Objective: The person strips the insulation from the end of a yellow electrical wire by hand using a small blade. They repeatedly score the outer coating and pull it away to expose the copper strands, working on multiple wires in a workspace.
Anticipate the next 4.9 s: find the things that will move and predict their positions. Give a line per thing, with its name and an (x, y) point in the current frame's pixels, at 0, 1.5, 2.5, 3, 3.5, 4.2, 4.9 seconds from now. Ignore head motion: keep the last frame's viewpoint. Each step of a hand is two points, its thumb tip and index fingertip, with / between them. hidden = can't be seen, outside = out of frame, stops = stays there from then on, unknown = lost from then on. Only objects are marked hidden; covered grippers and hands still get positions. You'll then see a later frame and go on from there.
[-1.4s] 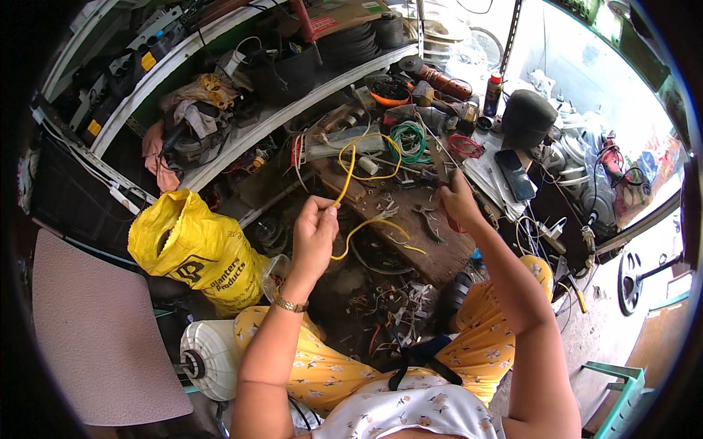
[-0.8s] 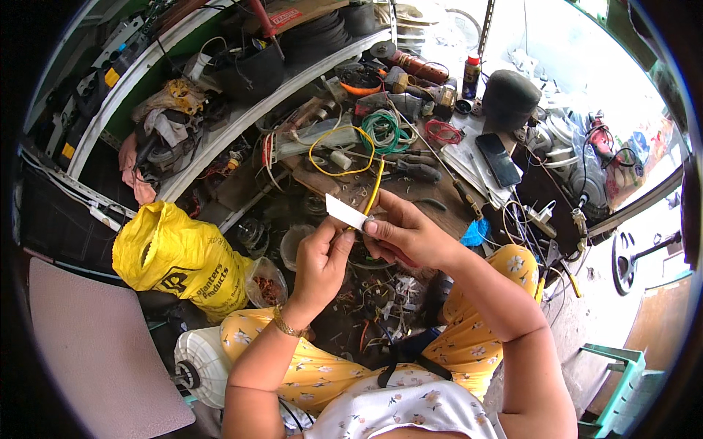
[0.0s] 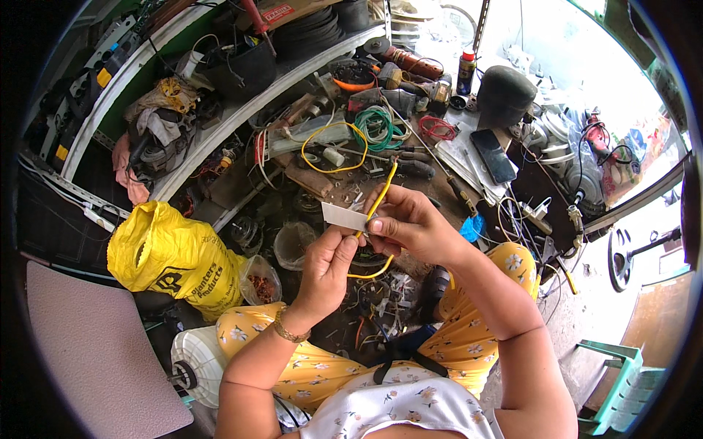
long yellow electrical wire: (360, 233) (366, 235) (360, 262) (359, 278) (362, 309) (367, 276) (368, 286)
red-handled utility knife: (372, 226) (374, 228) (385, 225) (386, 229) (373, 238) (367, 246) (374, 242)
left hand: (354, 238)/(365, 234) (357, 242)/(368, 248) (356, 260)/(352, 273) (354, 269)/(354, 283) (350, 250)/(358, 272) (354, 258)/(365, 249) (358, 261)/(365, 265)
right hand: (369, 223)/(367, 217) (375, 228)/(364, 213) (387, 220)/(383, 223) (386, 225)/(383, 227) (371, 233)/(362, 215) (366, 244)/(362, 238) (374, 240)/(366, 236)

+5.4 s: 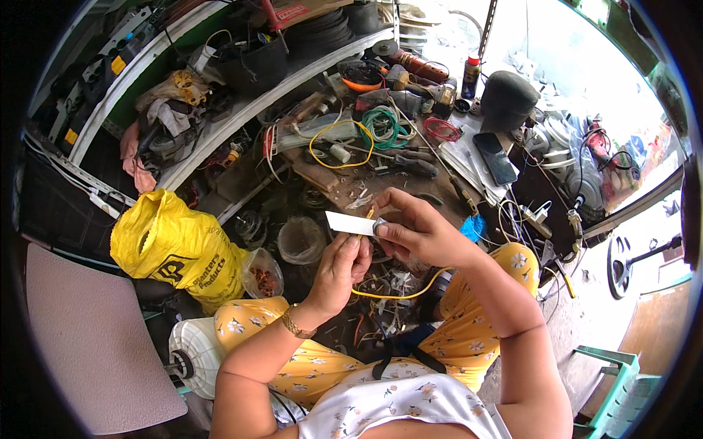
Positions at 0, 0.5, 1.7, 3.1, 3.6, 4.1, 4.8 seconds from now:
long yellow electrical wire: (368, 294) (372, 302) (383, 268) (386, 235) (362, 219) (370, 205) (373, 225)
red-handled utility knife: (379, 228) (404, 204) (430, 214) (491, 143) (491, 152) (375, 224) (383, 222)
left hand: (352, 236)/(364, 256) (356, 244)/(359, 264) (375, 249)/(378, 260) (377, 245)/(381, 243) (356, 228)/(368, 238) (349, 225)/(360, 237) (362, 234)/(373, 248)
right hand: (378, 229)/(372, 215) (400, 204)/(389, 187) (396, 222)/(393, 216) (518, 96)/(507, 105) (486, 122)/(487, 123) (370, 222)/(367, 208) (377, 222)/(373, 218)

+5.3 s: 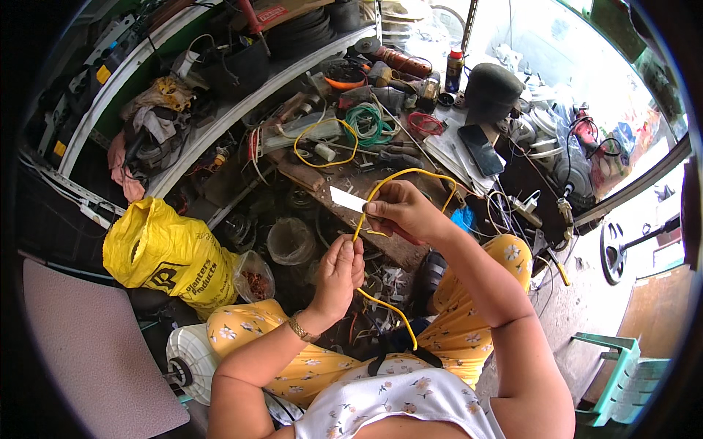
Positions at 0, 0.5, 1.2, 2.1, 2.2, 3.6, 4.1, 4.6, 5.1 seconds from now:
long yellow electrical wire: (358, 228) (361, 223) (364, 239) (365, 255) (364, 255) (356, 278) (349, 284) (355, 288) (347, 283)
red-handled utility knife: (373, 211) (378, 200) (381, 210) (403, 185) (404, 185) (387, 199) (372, 212) (385, 200) (426, 175)
left hand: (350, 241)/(361, 250) (359, 233)/(360, 223) (360, 251)/(373, 249) (362, 268)/(375, 266) (361, 269)/(374, 266) (348, 206)/(360, 214) (357, 213)/(366, 223) (364, 219)/(370, 226) (340, 208)/(347, 216)
right hand: (365, 206)/(366, 211) (372, 201)/(376, 202) (374, 203)/(374, 208) (396, 174)/(392, 179) (397, 175)/(392, 179) (379, 194)/(366, 182) (365, 211)/(363, 208) (377, 191)/(375, 193) (409, 165)/(408, 158)

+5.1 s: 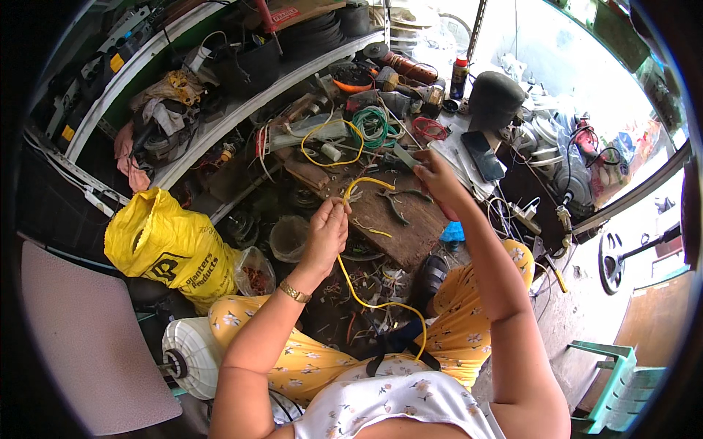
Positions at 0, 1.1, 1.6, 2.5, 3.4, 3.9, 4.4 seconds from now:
long yellow electrical wire: (347, 279) (328, 249) (335, 252) (307, 217) (314, 233) (326, 188) (303, 193)
red-handled utility knife: (426, 178) (402, 190) stops
left hand: (343, 205)/(350, 213) (208, 173)/(223, 198) (238, 181)/(256, 197) (242, 169)/(251, 170) (227, 166)/(231, 167) (305, 175)/(322, 164) (297, 209)/(311, 201)
right hand: (411, 167)/(410, 161) (416, 183)/(412, 178) (381, 225)/(366, 202) (362, 246)/(355, 238) (381, 270)/(378, 266) (367, 248)/(359, 253) (355, 165)/(341, 174)

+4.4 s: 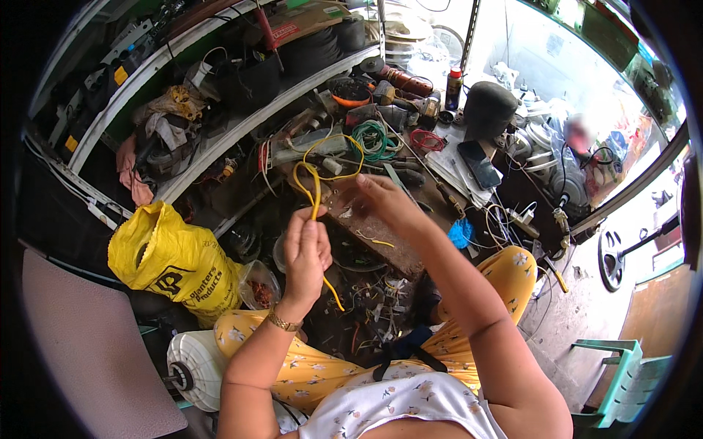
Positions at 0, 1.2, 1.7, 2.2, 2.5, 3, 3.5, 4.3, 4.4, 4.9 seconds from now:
long yellow electrical wire: (316, 203) (325, 191) (373, 193) (382, 198) (385, 202) (383, 205) (390, 202) (394, 202) (388, 203) (396, 204)
red-handled utility knife: (395, 179) (365, 203) (372, 209) (379, 217) (380, 222) (386, 216) (396, 210) (407, 203) (396, 208) (411, 198)
left hand: (310, 219)/(323, 211) (322, 201)/(333, 208) (350, 214)/(357, 228) (359, 215)/(368, 245) (361, 218)/(354, 247) (364, 225)/(362, 251) (365, 236)/(364, 260) (368, 233)/(378, 249) (371, 229)/(378, 243) (375, 239)/(378, 254)
right hand: (364, 177)/(350, 186) (381, 200)/(373, 201) (367, 211)/(358, 204) (372, 220)/(364, 209) (375, 225)/(369, 217) (380, 216)/(377, 215) (388, 209)/(383, 206) (399, 199)/(396, 197) (391, 203)/(388, 201) (405, 194)/(401, 192)

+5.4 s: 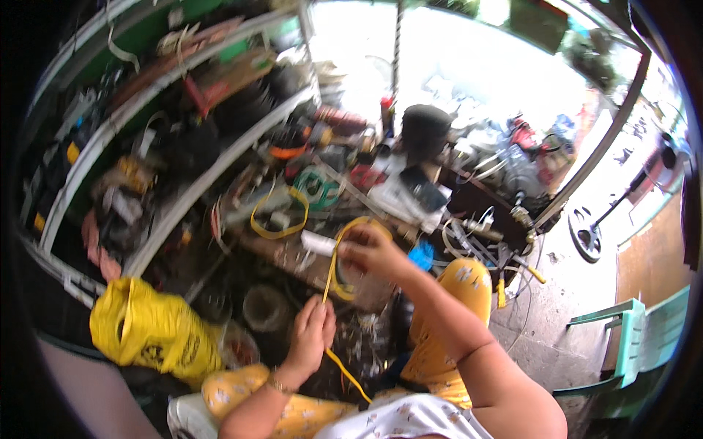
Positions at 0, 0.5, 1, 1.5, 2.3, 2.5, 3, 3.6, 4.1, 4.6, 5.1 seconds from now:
long yellow electrical wire: (333, 261) (328, 273) (237, 221) (224, 208) (232, 201) (232, 200) (240, 201) (257, 228) (272, 289) (266, 272) (309, 300)
red-handled utility knife: (343, 251) (333, 256) (353, 249) (351, 238) (351, 238) (351, 238) (351, 238) (351, 238) (351, 238) (351, 238) hidden
left hand: (321, 304)/(329, 316) (321, 301)/(327, 311) (232, 260)/(244, 258) (218, 245)/(225, 235) (228, 231)/(237, 223) (229, 230)/(238, 223) (237, 233)/(245, 226) (257, 262)/(267, 255) (254, 261)/(263, 266) (245, 264)/(270, 250) (323, 284)/(334, 279)
right hand: (338, 248)/(339, 248) (329, 254)/(326, 253) (343, 236)/(340, 225) outside outside outside outside (282, 201)/(274, 194) (300, 284)/(301, 277) (399, 286)/(393, 295) (347, 267)/(328, 252)

